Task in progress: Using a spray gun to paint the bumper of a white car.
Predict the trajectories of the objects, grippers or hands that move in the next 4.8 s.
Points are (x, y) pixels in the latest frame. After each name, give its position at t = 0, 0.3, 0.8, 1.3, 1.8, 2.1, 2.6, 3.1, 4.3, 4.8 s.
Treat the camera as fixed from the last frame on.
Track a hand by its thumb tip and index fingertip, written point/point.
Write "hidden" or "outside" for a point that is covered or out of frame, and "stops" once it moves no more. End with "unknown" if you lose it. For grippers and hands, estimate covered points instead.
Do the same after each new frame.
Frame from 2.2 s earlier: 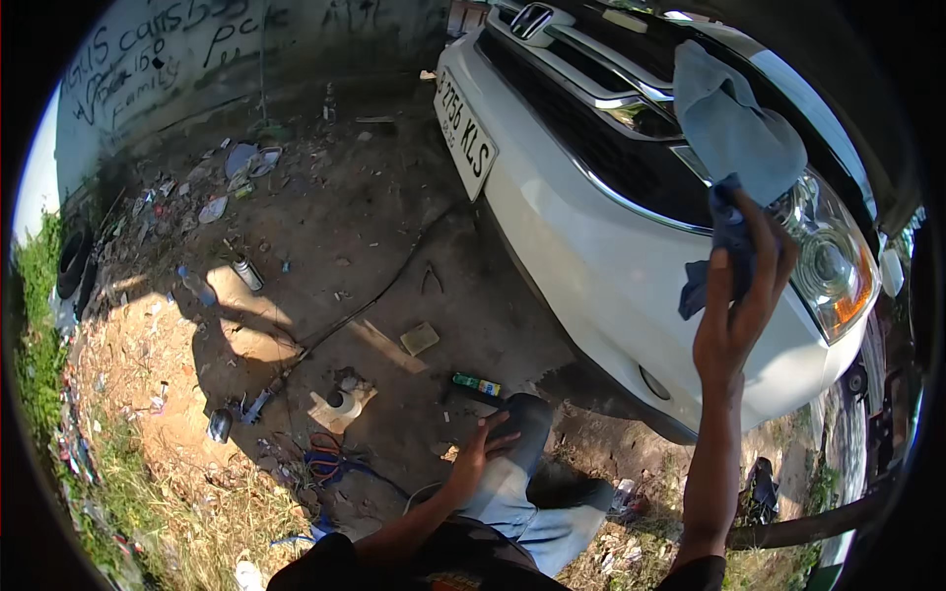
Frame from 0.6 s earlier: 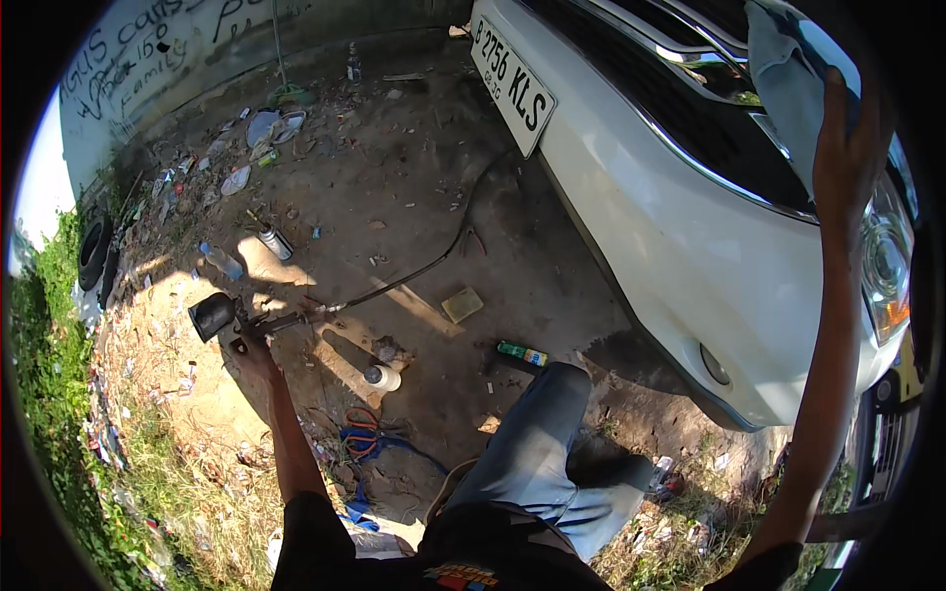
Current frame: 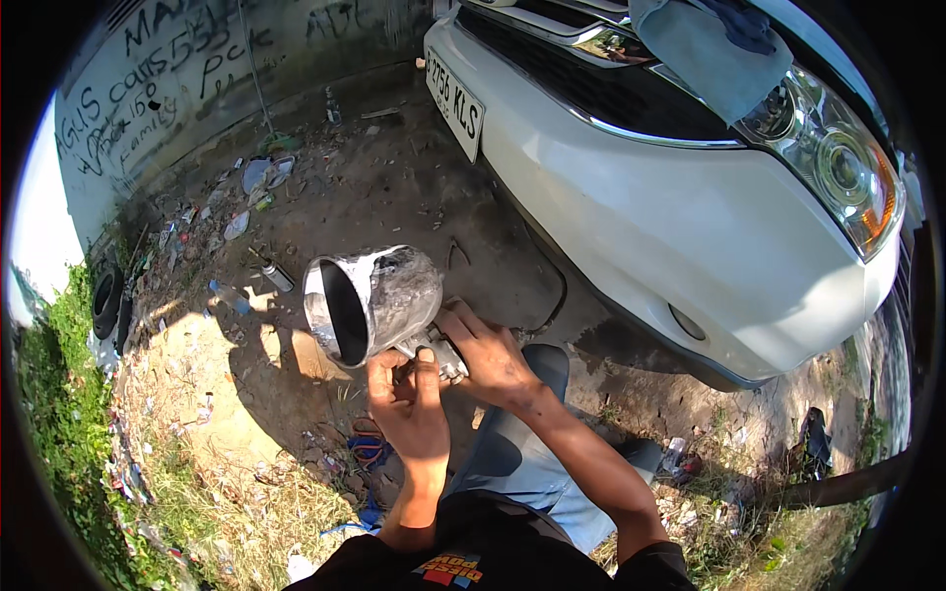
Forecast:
metal spray gun with paint cup: (396, 318) (599, 358) (625, 456) (613, 455) (609, 444) (596, 434) (552, 376) (543, 360) (527, 387) (572, 383)
white plastic bottle: (380, 387) (380, 387) (380, 387) (380, 387) (380, 387) (380, 387) (380, 387) (383, 389) (428, 383) (501, 465)
dark bottle cap: (367, 382) (367, 382) (367, 382) (367, 382) (367, 382) (367, 382) (367, 382) (368, 384) (400, 340) (478, 446)
black air hose: (563, 288) (602, 286) (647, 352) (628, 346) (615, 341) (615, 335) (583, 328) (565, 325) (576, 342) (624, 352)
left hand: (431, 354)/(420, 355) (548, 433)/(533, 401) (591, 522)/(596, 502) (577, 523)/(582, 499) (567, 504)/(573, 481) (557, 502)/(563, 475) (419, 413)/(408, 404) (379, 386)/(358, 372) (390, 344)/(417, 336) (499, 462)/(493, 438)
right hand: (445, 366)/(435, 303) (532, 427)/(530, 386) (576, 521)/(584, 486) (568, 523)/(577, 485) (565, 525)/(573, 492) (557, 517)/(567, 478) (542, 473)/(540, 432) (543, 453)/(541, 417) (529, 469)/(524, 433) (547, 463)/(546, 429)

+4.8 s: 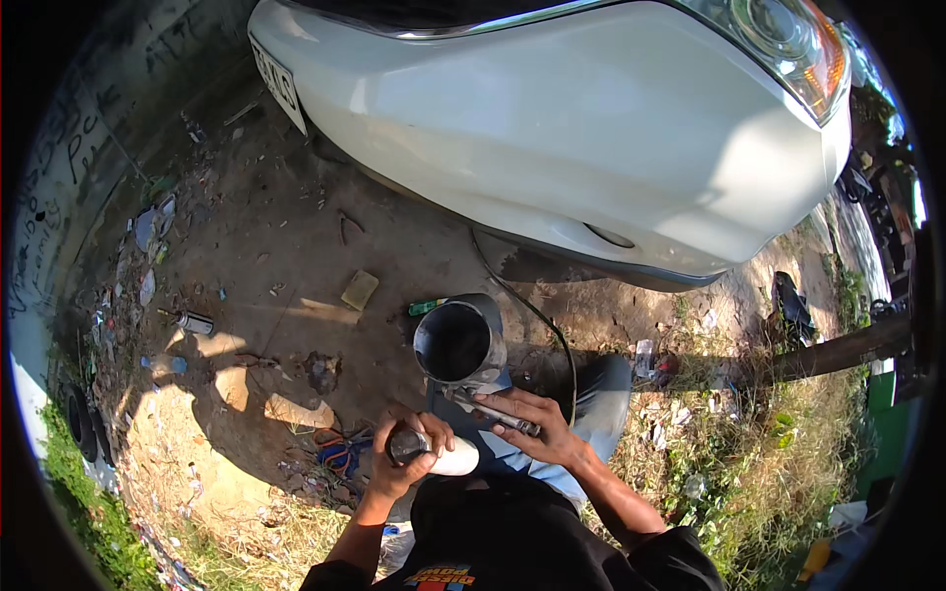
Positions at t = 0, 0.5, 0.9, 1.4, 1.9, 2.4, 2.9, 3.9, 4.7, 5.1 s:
metal spray gun with paint cup: (467, 362) (448, 374) (451, 362) (439, 368) (465, 364) (445, 338) (443, 344) (436, 348) stops
white plastic bottle: (443, 452) (477, 500) (476, 501) (469, 502) (469, 500) (462, 481) (441, 414) (493, 500) (446, 481) (430, 469)
dark bottle cap: (406, 445) (451, 490) (446, 484) (443, 483) (465, 492) (453, 471) (446, 406) (506, 499) (518, 451) (440, 431)
black air hose: (525, 303) (578, 324) (602, 339) (594, 344) (552, 314) (531, 302) (525, 308) (494, 307) stops
left hand: (433, 456)/(420, 430) (460, 526)/(479, 519) (478, 497)/(476, 491) (461, 508)/(485, 492) (492, 508)/(490, 506) (484, 488)/(477, 474) (465, 421)/(447, 393) (515, 518)/(512, 483) (457, 524)/(473, 473) (449, 499)/(434, 415)
right hand: (494, 431)/(478, 397) (487, 436)/(468, 400) (488, 433)/(470, 395) (480, 440)/(462, 405) (496, 435)/(481, 400) (476, 389)/(463, 361) (481, 444)/(499, 394) (483, 510)/(512, 477) (510, 466)/(481, 437) (459, 456)/(430, 417)

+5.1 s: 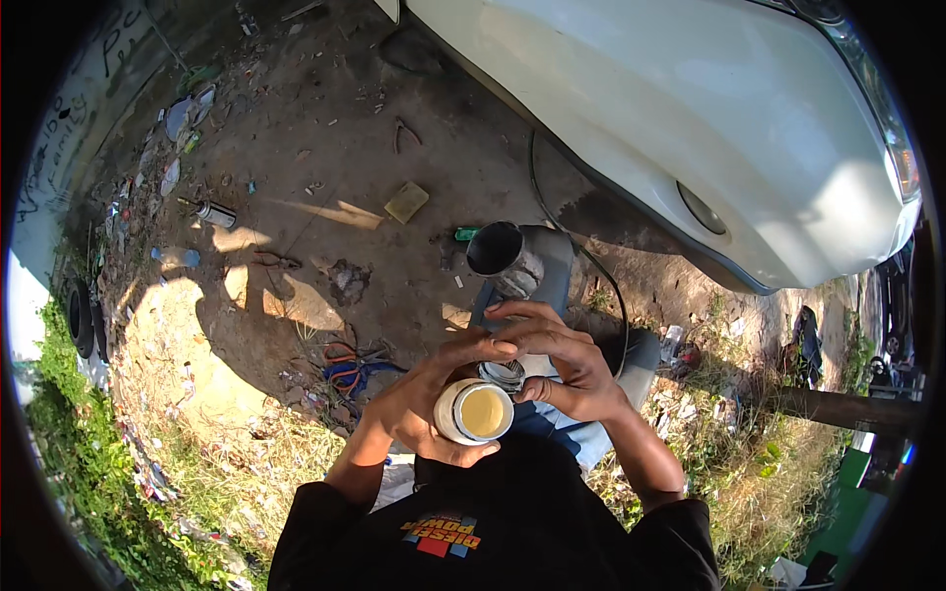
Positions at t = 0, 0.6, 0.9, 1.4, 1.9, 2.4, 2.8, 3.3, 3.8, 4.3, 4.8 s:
metal spray gun with paint cup: (507, 266) (507, 266) (514, 278) (525, 321) (549, 393) (555, 391) (561, 393) (567, 399) (562, 397) (568, 395) (562, 385)
white plastic bottle: (473, 412) (434, 382) (412, 304) (430, 313) (473, 391) (487, 401) (489, 407) (492, 417) (489, 418) (495, 415) (422, 374)
dark bottle cap: (503, 372) (449, 350) hidden hidden hidden hidden hidden hidden hidden hidden (437, 330)
black air hose: (579, 248) (579, 248) (584, 246) (594, 256) (611, 271) (612, 270) (607, 271) (602, 272) (602, 271) (601, 270) (590, 257)
left hand: (486, 449)/(501, 353) (461, 404)/(460, 334) (436, 325)/(425, 262) (435, 339)/(451, 268) (437, 414)/(513, 329) (453, 430)/(530, 334) (439, 433)/(519, 350) (439, 447)/(527, 357) (434, 446)/(523, 357) (438, 442)/(522, 353) (462, 405)/(451, 312)
right hand: (517, 405)/(494, 355) (528, 351)/(559, 283) (529, 345)/(530, 304) (545, 388)/(534, 357) (554, 443)/(549, 413) (557, 443)/(553, 413) (559, 441)/(558, 415) (558, 443)/(557, 419) (555, 443)/(553, 418) stops

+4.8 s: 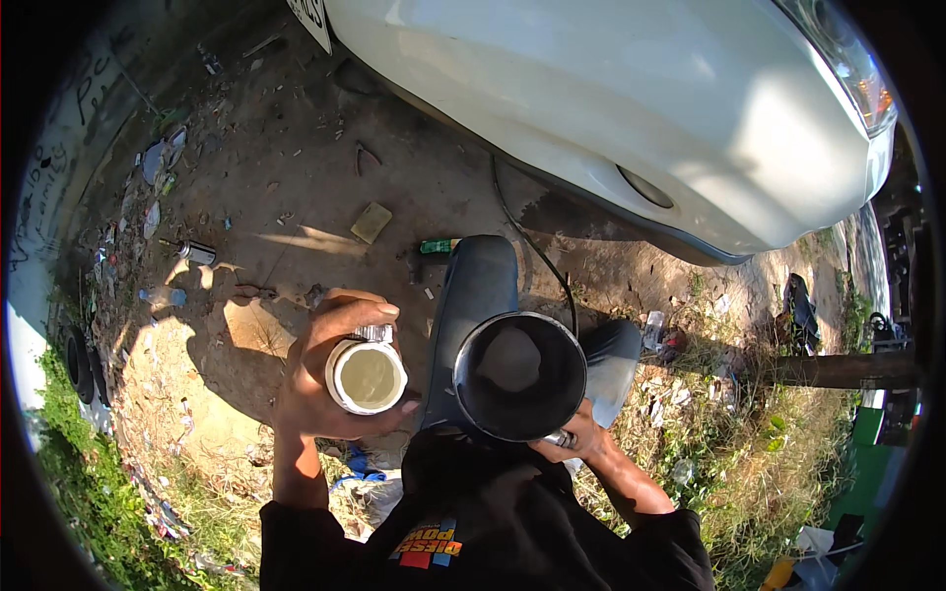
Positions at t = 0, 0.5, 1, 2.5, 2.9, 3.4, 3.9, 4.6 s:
metal spray gun with paint cup: (520, 380) (571, 352) (513, 401) (501, 383) (467, 378) (384, 276) (409, 232) (408, 235)
white plastic bottle: (365, 375) (302, 305) (323, 309) (326, 308) (334, 306) stops
dark bottle cap: (375, 332) hidden hidden (309, 306) (317, 306) (314, 306) (318, 308) (322, 306)
black air hose: (535, 248) (494, 224) (522, 248) (540, 252) (498, 234) (454, 258) (466, 253) (469, 253)
left hand: (413, 405)/(381, 312) (302, 288)/(276, 293) (328, 297)/(300, 303) (318, 302)/(299, 296) (330, 298)/(313, 299) (325, 301)/(313, 296) (330, 300)/(318, 303) (330, 303)/(319, 303)
right hand: (524, 439)/(517, 413) (536, 408)/(519, 394) (496, 447)/(494, 430) (494, 438)/(488, 417) (469, 451)/(452, 425) (397, 371)/(370, 322) (408, 298)/(399, 258) (409, 298)/(399, 259)

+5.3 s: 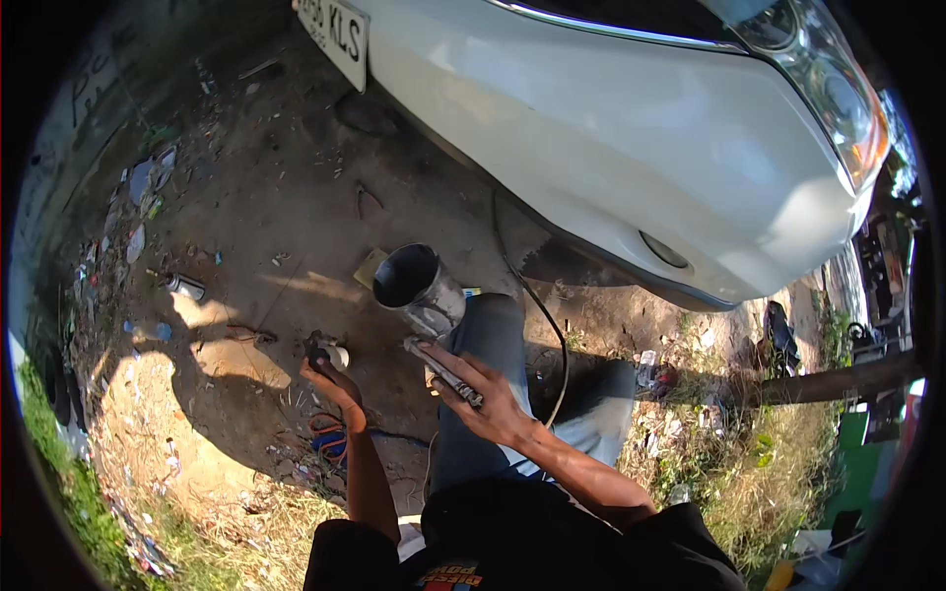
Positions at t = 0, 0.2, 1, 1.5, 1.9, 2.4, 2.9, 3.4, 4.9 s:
metal spray gun with paint cup: (426, 313) (436, 334) (789, 398) (789, 364) (758, 338) (740, 306) (730, 303) (739, 323) (783, 386)
black air hose: (547, 315) (587, 324) (584, 357) (539, 354) (694, 377) (670, 358) (642, 361) (622, 372) (662, 372)
left hand: (318, 360)/(309, 355) (299, 359)/(293, 353) (592, 413)/(599, 393) (569, 420)/(574, 406) (545, 415)/(550, 394) (452, 381)/(424, 364) (428, 370)/(427, 390) (621, 263)/(628, 214) (510, 385)/(515, 377)
right hand: (438, 390)/(428, 345) (459, 426)/(450, 375) (761, 414)/(774, 394) (758, 382)/(772, 362) (714, 373)/(746, 342) (699, 349)/(718, 312) (683, 350)/(705, 313) (708, 357)/(721, 322) (761, 392)/(752, 382)

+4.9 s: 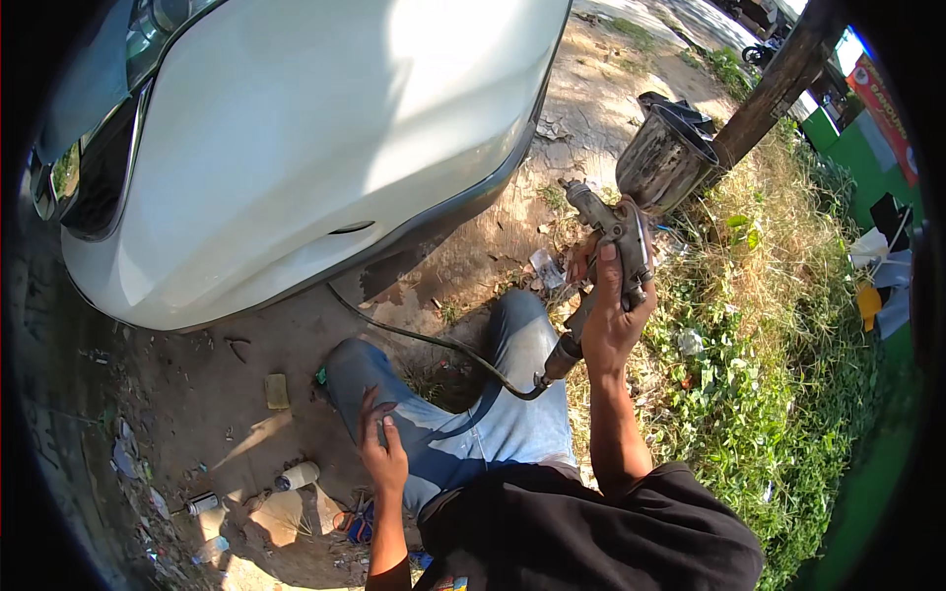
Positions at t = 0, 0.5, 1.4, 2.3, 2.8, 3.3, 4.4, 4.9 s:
metal spray gun with paint cup: (639, 210) (627, 228) (626, 220) (625, 202) (551, 222) (585, 207) (528, 224) (598, 192)
black air hose: (436, 341) (436, 334) (443, 328) (438, 337) (423, 340) (428, 341) (418, 335) (441, 336)
left hand: (384, 418)/(387, 406) (531, 354)/(560, 384) (541, 354)/(563, 386) (539, 344)/(570, 385) (500, 382)/(533, 399) (513, 365)/(550, 393) (514, 401)/(521, 388) (524, 354)/(562, 391)
right hand: (607, 247)/(590, 241) (584, 292)/(601, 233) (584, 281)/(603, 223) (585, 257)/(601, 206) (514, 312)/(525, 244) (545, 283)/(558, 227) (499, 320)/(515, 246) (559, 263)/(572, 209)

